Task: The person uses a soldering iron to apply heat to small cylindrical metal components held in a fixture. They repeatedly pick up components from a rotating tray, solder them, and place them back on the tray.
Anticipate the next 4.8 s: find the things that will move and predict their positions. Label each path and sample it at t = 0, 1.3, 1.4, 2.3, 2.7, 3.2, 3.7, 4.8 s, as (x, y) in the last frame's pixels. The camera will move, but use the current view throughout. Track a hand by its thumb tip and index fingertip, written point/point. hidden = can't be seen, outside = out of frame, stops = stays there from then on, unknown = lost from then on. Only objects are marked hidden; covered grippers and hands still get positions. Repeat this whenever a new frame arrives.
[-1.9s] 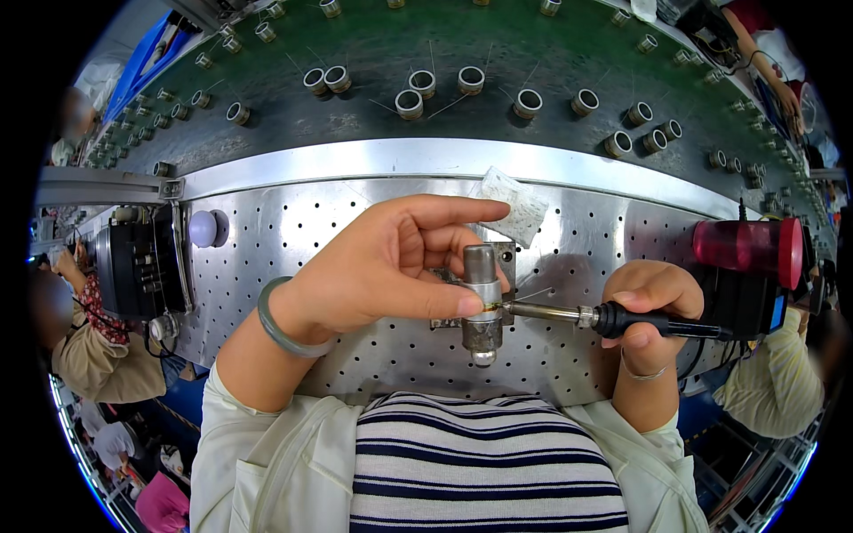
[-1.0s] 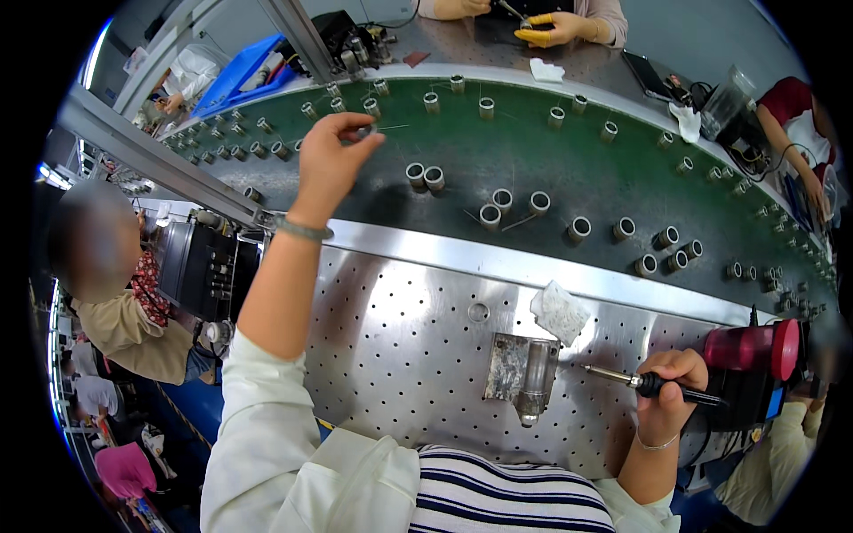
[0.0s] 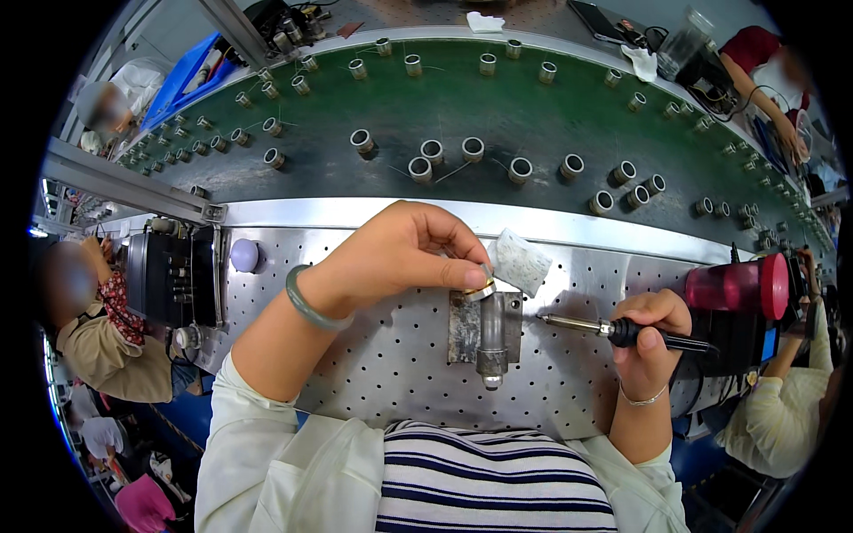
black-handled soldering iron: (624, 332) (599, 353) (599, 354) (595, 358) (612, 347) (603, 348) (600, 349) (631, 338)
small metal cylinder with wires: (480, 282) (500, 331) (500, 331) (499, 331) (499, 333) (498, 333) (500, 331) (503, 312)
left hand: (482, 282)/(484, 268) (485, 348)/(483, 332) unknown
right hand: (644, 333)/(637, 320) (604, 367)/(611, 339) (602, 368)/(611, 338) (594, 374)/(605, 345) (622, 360)/(628, 334) (609, 360)/(615, 333) (603, 365)/(612, 335) (650, 342)/(648, 320)

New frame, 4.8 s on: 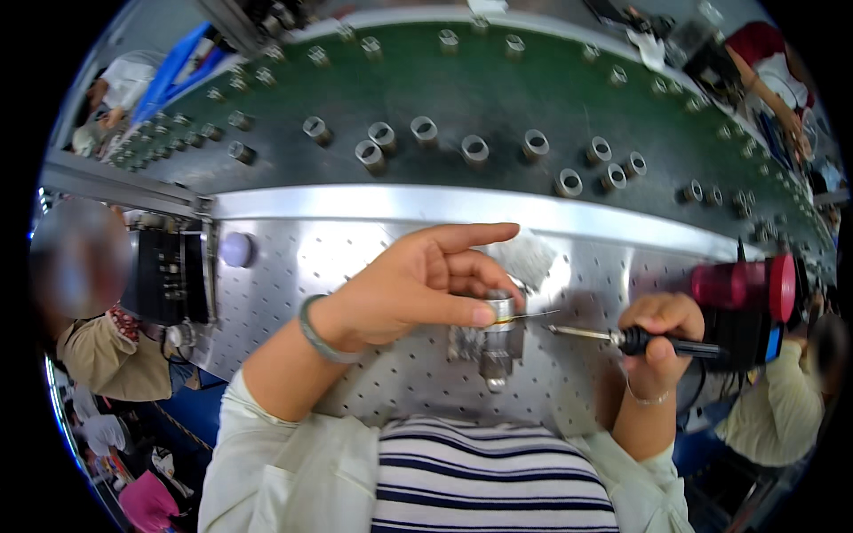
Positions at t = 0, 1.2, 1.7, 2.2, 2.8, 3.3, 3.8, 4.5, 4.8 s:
black-handled soldering iron: (633, 341) (632, 322) (632, 323) (633, 327) (623, 338) (619, 347) (609, 353) stops
small metal cylinder with wires: (498, 313) (274, 108) stops
small metal cylinder with wires: (316, 129) (304, 166) (286, 172) stops
small metal cylinder with wires: (241, 152) (241, 152) (233, 163) (211, 181) stops
small metal cylinder with wires: (369, 155) (369, 155) (369, 155) (356, 165) (499, 327) (501, 335) (506, 333) stops
left hand: (487, 323)/(519, 234) (319, 164)/(313, 148) (235, 173)/(233, 166) (364, 174)/(352, 155) (487, 316)/(534, 279) (500, 338)/(531, 255) (501, 347)/(509, 323) (500, 352)/(502, 335) (496, 354)/(503, 334)
right hand: (652, 347)/(651, 323) (656, 326)/(648, 310) (653, 327)/(645, 310) (653, 329)/(647, 313) (639, 342)/(637, 322) (633, 353)/(634, 333) (614, 365)/(623, 339) stops

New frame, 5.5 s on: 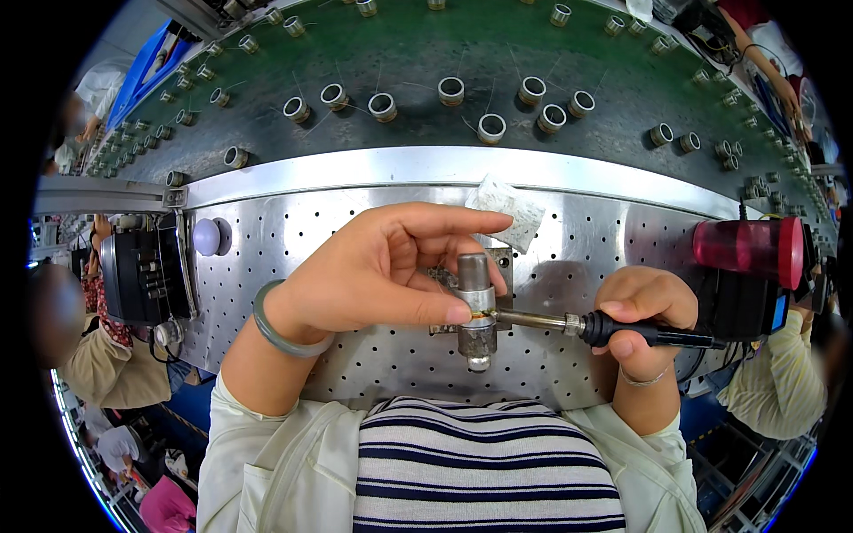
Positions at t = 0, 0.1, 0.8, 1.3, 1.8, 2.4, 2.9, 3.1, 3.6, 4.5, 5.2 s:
black-handled soldering iron: (597, 328) (607, 322) (609, 317) (606, 323) (610, 326) (620, 315) (632, 297) (629, 290) (638, 296) (617, 320) (612, 320)
small metal cylinder with wires: (477, 305) (476, 307) (480, 305) (483, 304) (487, 303) (488, 299) (220, 74) (227, 93) stops
small metal cylinder with wires: (335, 97) (335, 97) (335, 97) (335, 97) (335, 97) (335, 97) (335, 97) (335, 97) (372, 133) (513, 305) (513, 299)
left hand: (472, 322)/(507, 222) (472, 322)/(504, 219) (473, 316)/(505, 223) (476, 321)/(511, 228) (484, 322)/(513, 226) (486, 314)/(517, 220) (245, 76)/(233, 63) (242, 86)/(233, 72) (356, 153)/(368, 122) (484, 312)/(514, 260) (482, 329)/(483, 303)
right hand: (600, 344)/(611, 312) (619, 337)/(625, 307) (616, 332)/(622, 302) (608, 341)/(620, 305) (610, 348)/(624, 310) (635, 331)/(637, 297) (656, 302)/(650, 280) (654, 289)/(647, 275) (661, 296)/(652, 280) (633, 323)/(632, 304) (619, 335)/(627, 304)

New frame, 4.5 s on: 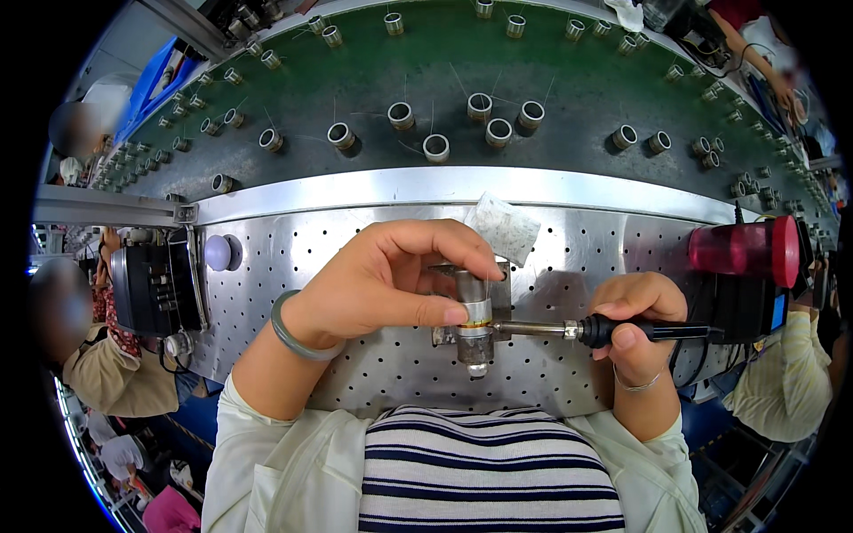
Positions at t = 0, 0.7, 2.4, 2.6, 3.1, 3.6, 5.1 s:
black-handled soldering iron: (596, 330) (591, 331) (596, 337) (593, 338) (597, 329) (597, 330) (615, 317)
small metal cylinder with wires: (475, 317) (473, 311) (473, 308) (472, 307) (473, 307) (474, 305) (246, 93)
left hand: (461, 324)/(488, 275) (458, 341)/(457, 316) (480, 330)/(515, 241) (484, 328)/(514, 242) (482, 326)/(508, 235) (478, 326)/(507, 237) (273, 97)/(264, 81)
right hand: (611, 333)/(612, 314) (599, 345)/(606, 315) (603, 345)/(609, 320) (602, 349)/(607, 323) (603, 344)/(609, 312) (602, 347)/(610, 313) (638, 317)/(632, 297)

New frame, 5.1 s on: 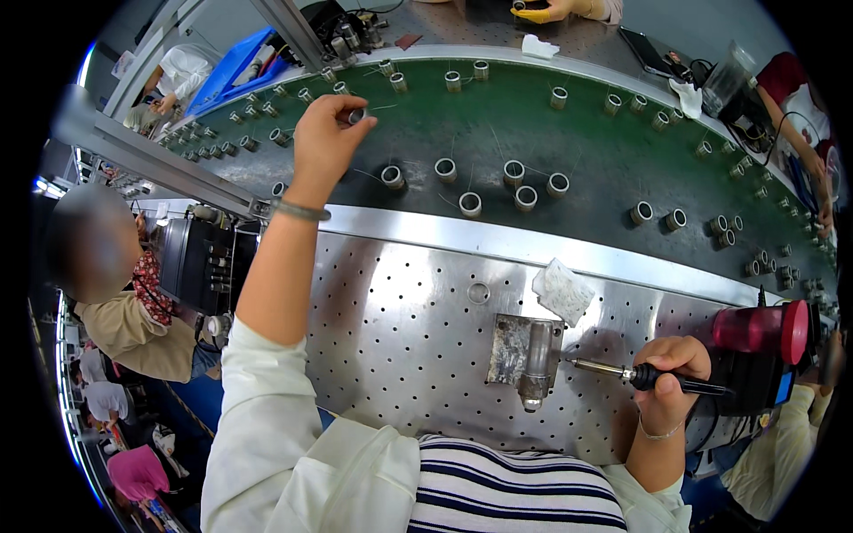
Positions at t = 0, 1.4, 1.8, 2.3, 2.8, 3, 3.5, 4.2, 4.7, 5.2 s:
black-handled soldering iron: (644, 377) (649, 375) (645, 381) (637, 384) (630, 382) (631, 382) (631, 383) (629, 387) (644, 381) (636, 379)
small metal cylinder with wires: (355, 116) (378, 149) stops
small metal cylinder with wires: (392, 177) (536, 312) (532, 361) (535, 361) (539, 361) stops
left hand: (374, 125)/(367, 107) (529, 329)/(556, 302) (534, 346)/(567, 269) (538, 362)/(569, 312) (538, 371)/(547, 345) (534, 371)/(539, 353) (534, 375)/(538, 358) (543, 363)/(575, 301) (537, 359)/(571, 290) (541, 366)/(573, 298)
right hand: (662, 378)/(659, 363) (664, 377)/(662, 362) (658, 386)/(659, 368) (646, 390)/(651, 372) (636, 392)/(643, 371) (636, 393)/(644, 371) (632, 396)/(643, 371) (628, 400)/(640, 375) (652, 391)/(658, 370) (642, 386)/(649, 368)

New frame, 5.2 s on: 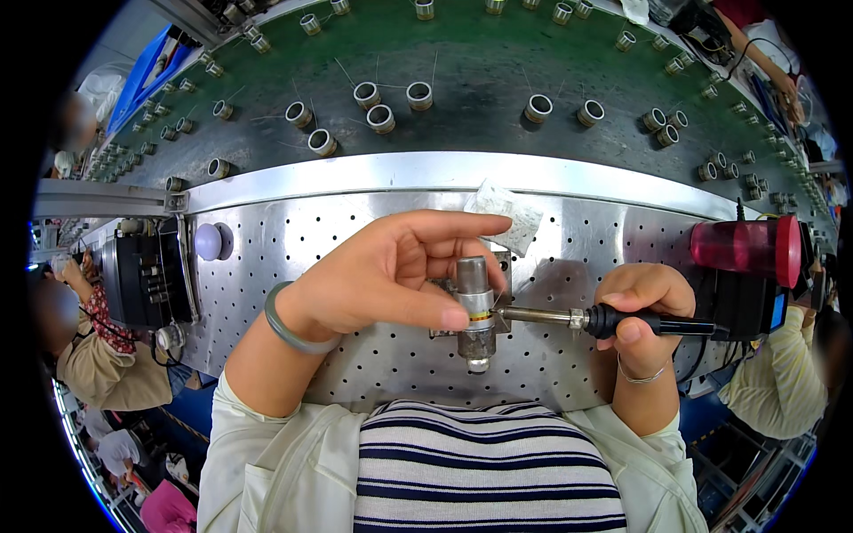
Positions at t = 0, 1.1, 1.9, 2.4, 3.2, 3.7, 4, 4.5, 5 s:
black-handled soldering iron: (602, 321) (599, 329) (601, 331) (608, 327) (645, 300) (638, 288) (639, 290) (629, 308) (613, 321)
small metal cylinder with wires: (476, 309) (481, 307) (485, 305) (487, 305) (276, 73) (235, 89) stops
small metal cylinder with wires: (299, 113) (299, 113) (299, 113) (299, 113) (299, 113) (261, 118) (413, 173) (495, 298) (494, 304)
left hand: (467, 322)/(504, 226) (472, 322)/(505, 223) (479, 321)/(507, 224) (493, 316)/(511, 221) (294, 86)/(288, 58) (282, 118)/(273, 105) (400, 183)/(412, 145) (484, 300)/(519, 210) (492, 316)/(523, 265)
right hand: (612, 330)/(617, 305) (600, 349)/(612, 311) (600, 349)/(614, 313) (608, 350)/(619, 310) (670, 306)/(659, 286) (664, 289)/(650, 272) (662, 290)/(651, 274) (645, 312)/(644, 293) (625, 328)/(629, 306)

